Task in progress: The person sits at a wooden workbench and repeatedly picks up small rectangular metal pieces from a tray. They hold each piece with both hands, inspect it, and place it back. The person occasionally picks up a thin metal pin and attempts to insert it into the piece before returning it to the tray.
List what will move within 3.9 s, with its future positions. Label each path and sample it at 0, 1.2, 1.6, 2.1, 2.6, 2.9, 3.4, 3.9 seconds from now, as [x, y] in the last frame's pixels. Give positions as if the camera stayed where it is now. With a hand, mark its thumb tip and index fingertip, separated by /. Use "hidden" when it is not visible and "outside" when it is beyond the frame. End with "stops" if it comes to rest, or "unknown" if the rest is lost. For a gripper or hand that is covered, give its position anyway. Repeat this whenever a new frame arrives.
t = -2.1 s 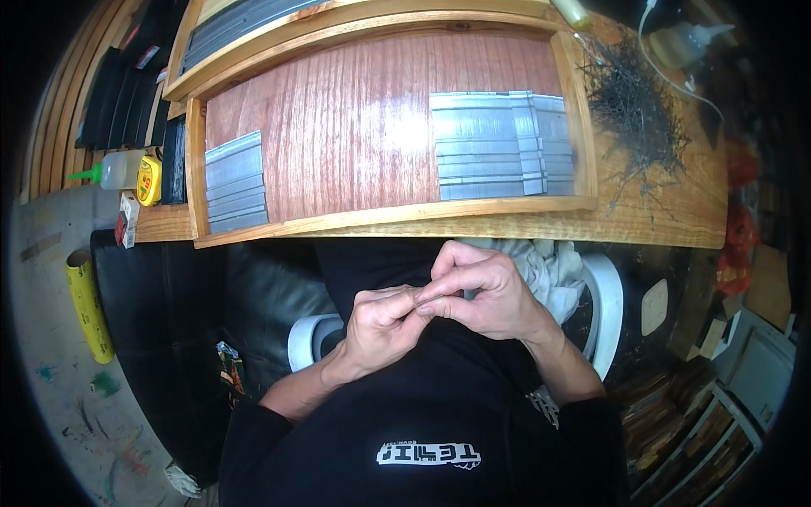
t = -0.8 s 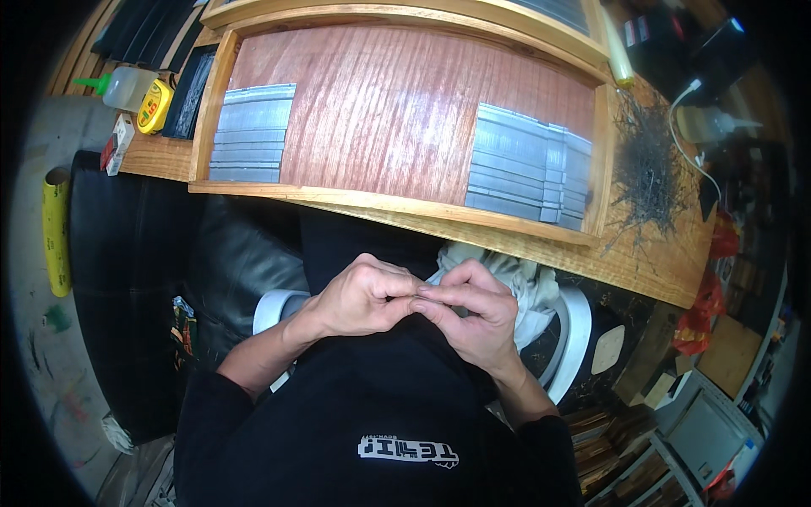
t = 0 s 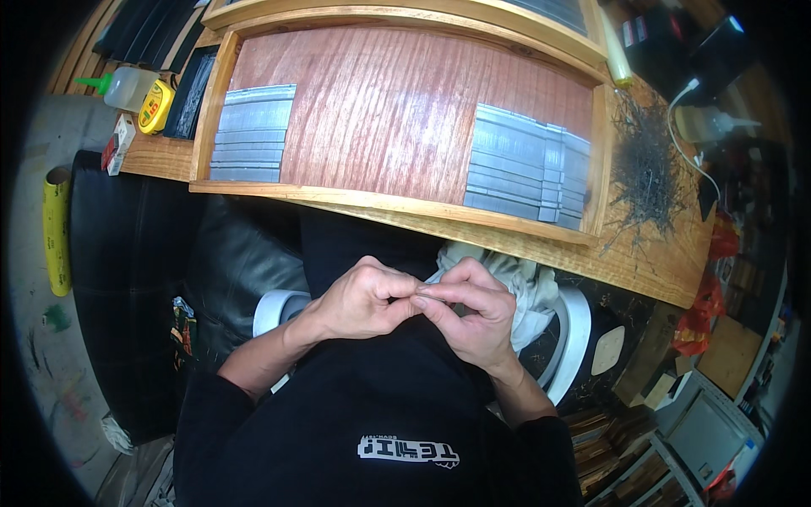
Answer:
stack of thin grey metal strips: [419, 294] [408, 305] [430, 311] [454, 278] [448, 287] [444, 278] [433, 297] [432, 300]
left hand: [424, 304]/[420, 304] [391, 297]/[423, 297] [335, 257]/[438, 264] [433, 239]/[466, 252] [456, 289]/[465, 281] [455, 281]/[461, 275] [440, 302]/[446, 303] [442, 303]/[450, 302]
right hand: [417, 302]/[420, 287] [415, 332]/[406, 323] [423, 335]/[418, 333] [432, 320]/[430, 314] [420, 336]/[420, 326] [416, 331]/[416, 322] [453, 276]/[444, 275] [446, 284]/[442, 274]

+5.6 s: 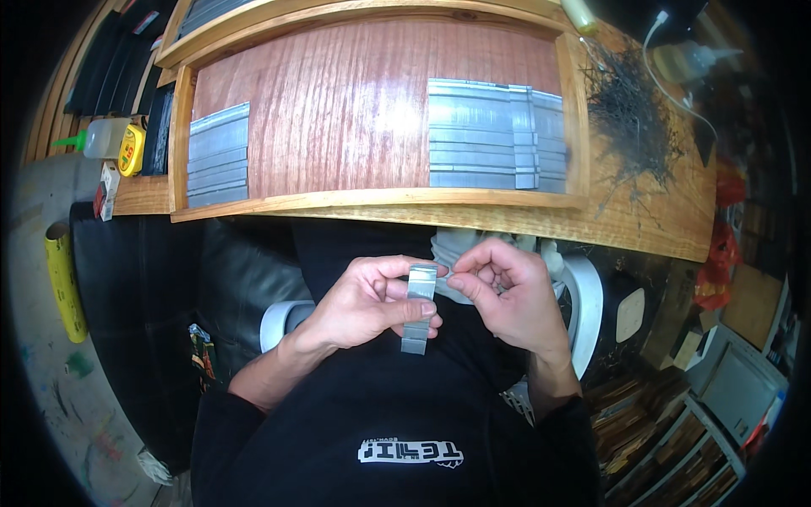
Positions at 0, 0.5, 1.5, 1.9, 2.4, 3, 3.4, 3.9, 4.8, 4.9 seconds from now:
stack of thin grey metal strips: [418, 308] [421, 307] [408, 288] [388, 269] [389, 268] [423, 267] [420, 275] [421, 300] [414, 270] [415, 274]
left hand: [430, 307]/[445, 273] [432, 307]/[446, 271] [418, 289]/[426, 270] [394, 266]/[394, 245] [395, 262]/[398, 242] [434, 264]/[442, 254] [431, 275]/[438, 268] [432, 301]/[440, 297] [427, 267]/[436, 262] [427, 273]/[437, 267]
right hand: [451, 280]/[457, 276] [441, 273]/[448, 269] [448, 268]/[447, 262] [424, 285]/[431, 282] [429, 303]/[422, 283] [413, 326]/[413, 311] [442, 308]/[439, 299] [419, 272]/[414, 274] [420, 247]/[406, 244] [423, 249]/[407, 247]

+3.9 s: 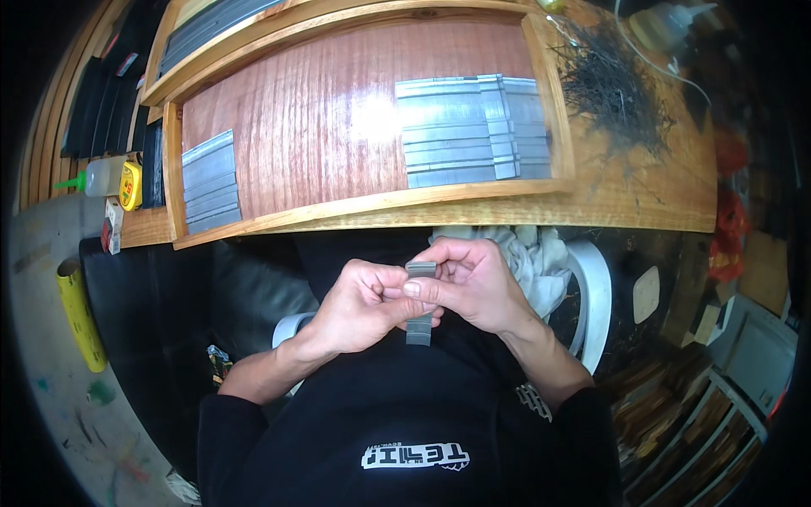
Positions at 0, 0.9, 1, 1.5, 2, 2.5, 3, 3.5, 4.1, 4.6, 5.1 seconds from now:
stack of thin grey metal strips: [419, 302] [409, 272] [411, 276] [414, 290] [414, 276] [424, 300] [423, 317] [425, 324] [425, 325] [428, 330] [426, 332]
left hand: [431, 301]/[439, 297] [422, 268]/[431, 262] [422, 274]/[432, 267] [425, 293]/[435, 277] [422, 270]/[434, 262] [434, 301]/[445, 291] [430, 319]/[442, 304] [431, 324]/[443, 312] [430, 325]/[442, 314] [430, 329]/[443, 318] [430, 333]/[444, 321]
right hand: [415, 273]/[410, 276] [413, 248]/[399, 248] [416, 251]/[401, 250] [410, 274]/[402, 262] [415, 253]/[401, 245] [417, 270]/[410, 266] [418, 297]/[413, 276] [419, 303]/[417, 289] [419, 303]/[418, 288] [422, 309]/[421, 294] [420, 311]/[418, 306]

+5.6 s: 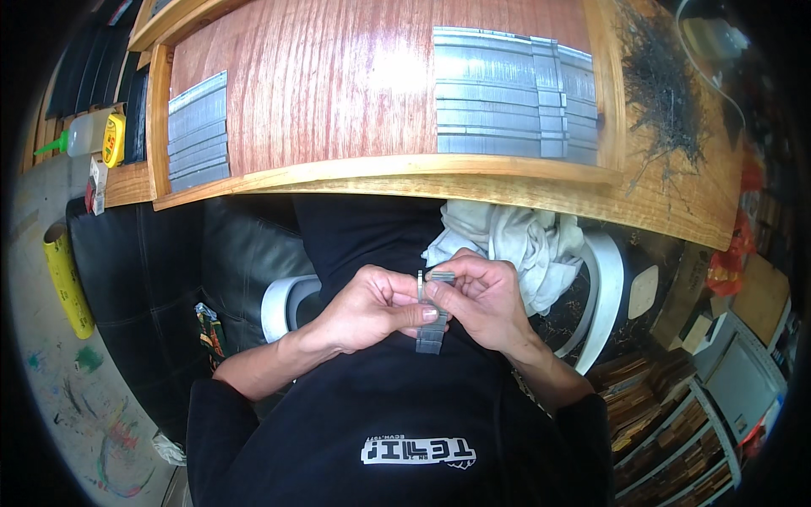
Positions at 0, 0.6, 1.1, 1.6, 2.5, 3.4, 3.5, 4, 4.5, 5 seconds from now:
stack of thin grey metal strips: [432, 312] [433, 312] [433, 312] [434, 313] [438, 310] [437, 305] [436, 268] [431, 243] [439, 226] [431, 245]
left hand: [433, 312]/[447, 302] [435, 315]/[449, 304] [432, 315]/[446, 303] [430, 309]/[442, 302] [459, 272]/[467, 265] [447, 308]/[459, 298] [448, 268]/[460, 260] [438, 247]/[449, 238] [435, 212]/[474, 194] [443, 263]/[464, 246]
right hand: [430, 287]/[426, 281] [428, 284]/[424, 285] [427, 284]/[424, 283] [429, 285]/[426, 284] [433, 285]/[429, 277] [433, 279]/[429, 270] [434, 242]/[428, 237] [430, 235]/[421, 222] [432, 245]/[435, 215] [439, 261]/[443, 240]

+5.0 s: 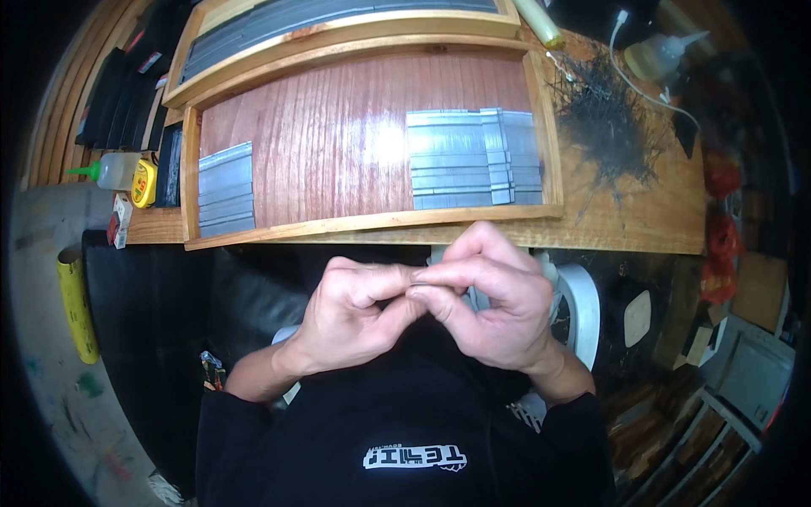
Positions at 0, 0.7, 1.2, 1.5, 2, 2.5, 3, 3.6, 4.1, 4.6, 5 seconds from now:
stack of thin grey metal strips: [415, 281] [413, 299] [409, 292] [409, 290] [411, 309] [407, 293] [406, 301] [410, 322] stops
left hand: [425, 294]/[439, 280] [421, 294]/[431, 286] [418, 289]/[429, 279] [419, 283]/[430, 277] [422, 307]/[433, 297] [417, 289]/[428, 280] [417, 296]/[429, 284] [419, 319]/[432, 304] unknown
right hand: [420, 290]/[420, 272] [413, 267]/[403, 268] [416, 273]/[403, 261] [415, 263]/[404, 262] [419, 282]/[408, 279] [418, 271]/[407, 264] [418, 279]/[410, 261] [425, 300]/[423, 277] unknown

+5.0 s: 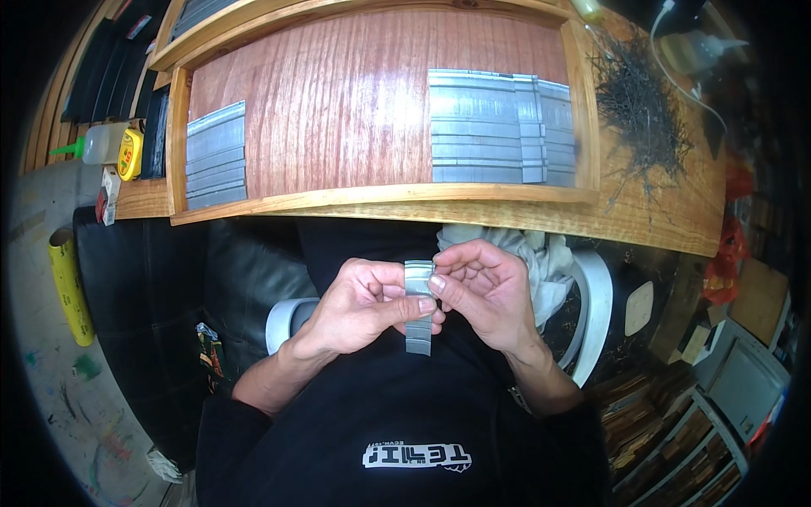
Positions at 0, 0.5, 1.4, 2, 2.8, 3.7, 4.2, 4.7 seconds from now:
stack of thin grey metal strips: [418, 307] [419, 307] [422, 306] [424, 304] [423, 301] [425, 296] [419, 285] [414, 283]
thin metal pins: hidden hidden hidden [439, 283] [437, 282] [440, 278] [640, 167] [632, 165]
left hand: [429, 304]/[444, 288] [429, 304]/[444, 288] [433, 303]/[445, 292] [433, 300]/[445, 289] [432, 298]/[444, 289] [433, 292]/[446, 285] [428, 283]/[434, 273] [423, 280]/[429, 272]

